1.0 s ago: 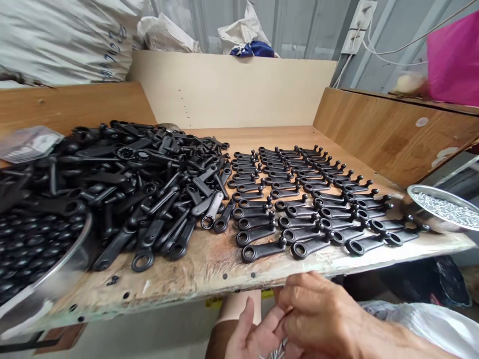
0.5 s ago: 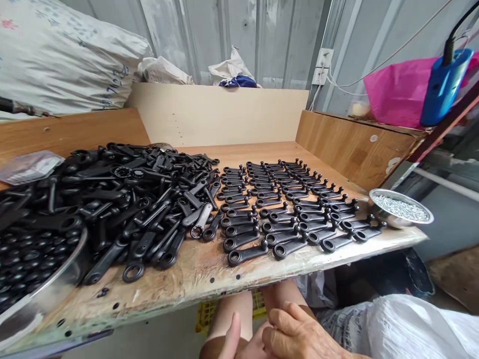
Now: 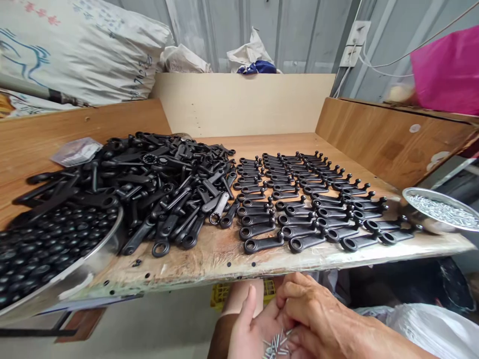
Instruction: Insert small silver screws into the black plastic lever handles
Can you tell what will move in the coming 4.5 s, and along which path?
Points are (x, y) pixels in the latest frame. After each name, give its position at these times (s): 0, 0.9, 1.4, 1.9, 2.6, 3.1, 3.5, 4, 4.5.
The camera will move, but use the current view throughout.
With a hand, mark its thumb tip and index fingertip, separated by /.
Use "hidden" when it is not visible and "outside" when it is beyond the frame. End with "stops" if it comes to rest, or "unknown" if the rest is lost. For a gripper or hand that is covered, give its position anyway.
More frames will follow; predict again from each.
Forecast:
handful of small silver screws: (275, 346) hidden hidden (267, 206) (241, 181) (241, 184) (247, 187) (251, 191) (258, 197)
right hand: (292, 335)/(290, 334) (310, 170)/(305, 173) (292, 169)/(293, 169) (290, 170)/(291, 170) (247, 177)/(248, 184) unknown

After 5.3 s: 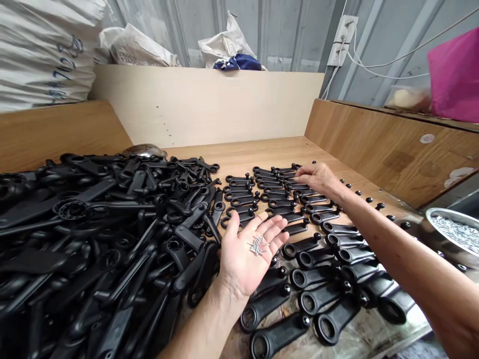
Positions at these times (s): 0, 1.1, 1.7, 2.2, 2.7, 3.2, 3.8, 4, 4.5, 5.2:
left hand: (238, 212)/(267, 213) (228, 211)/(260, 210) (232, 210)/(265, 207) (237, 212)/(270, 207) (233, 212)/(260, 213) (231, 211)/(260, 210) (230, 212)/(260, 211) (228, 214)/(260, 211) (235, 214)/(266, 211) (237, 214)/(264, 216)
right hand: (294, 180)/(295, 183) (280, 187)/(280, 190) (261, 239)/(265, 249) (266, 249)/(260, 254) (287, 183)/(288, 188) (282, 178)/(285, 177) (279, 178)/(283, 178) (273, 184)/(272, 187) (258, 247)/(268, 257) (286, 197)/(286, 203)

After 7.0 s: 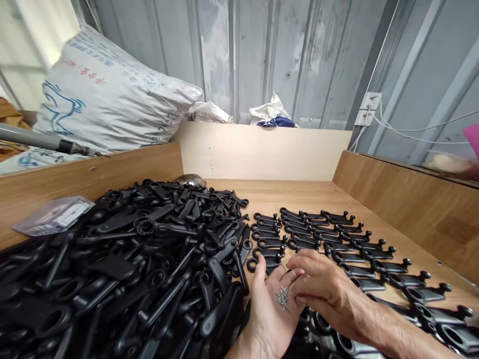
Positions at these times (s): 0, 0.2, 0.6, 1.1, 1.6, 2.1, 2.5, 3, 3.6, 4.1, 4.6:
handful of small silver screws: (282, 297) (283, 298) (284, 301) (282, 297) (282, 296) (282, 297) (281, 297) (286, 303) (292, 308) (290, 308) (284, 301)
left hand: (266, 255)/(297, 258) (267, 256)/(297, 259) (270, 258)/(300, 259) (267, 254)/(293, 260) (265, 254)/(292, 259) (266, 254)/(293, 259) (265, 254)/(292, 259) (270, 257)/(299, 264) (277, 258)/(312, 262) (276, 257)/(306, 266) (270, 255)/(298, 263)
right hand: (298, 291)/(298, 308) (294, 292)/(291, 304) (285, 288)/(284, 299) (331, 254)/(333, 262) (331, 255)/(339, 263) (331, 256)/(338, 262) (336, 262)/(338, 264) (298, 301)/(298, 318) (297, 291)/(298, 303) (320, 277)/(318, 284) (345, 275)/(350, 279)

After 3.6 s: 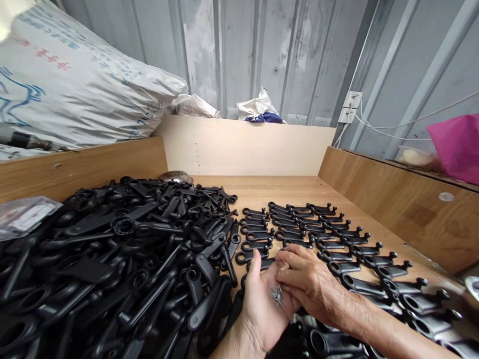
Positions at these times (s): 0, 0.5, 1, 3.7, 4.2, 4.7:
left hand: (263, 250)/(295, 251) (262, 249)/(291, 256) (256, 248)/(284, 253) unknown
right hand: (282, 279)/(283, 290) (303, 265)/(301, 271) (326, 261)/(330, 265) unknown

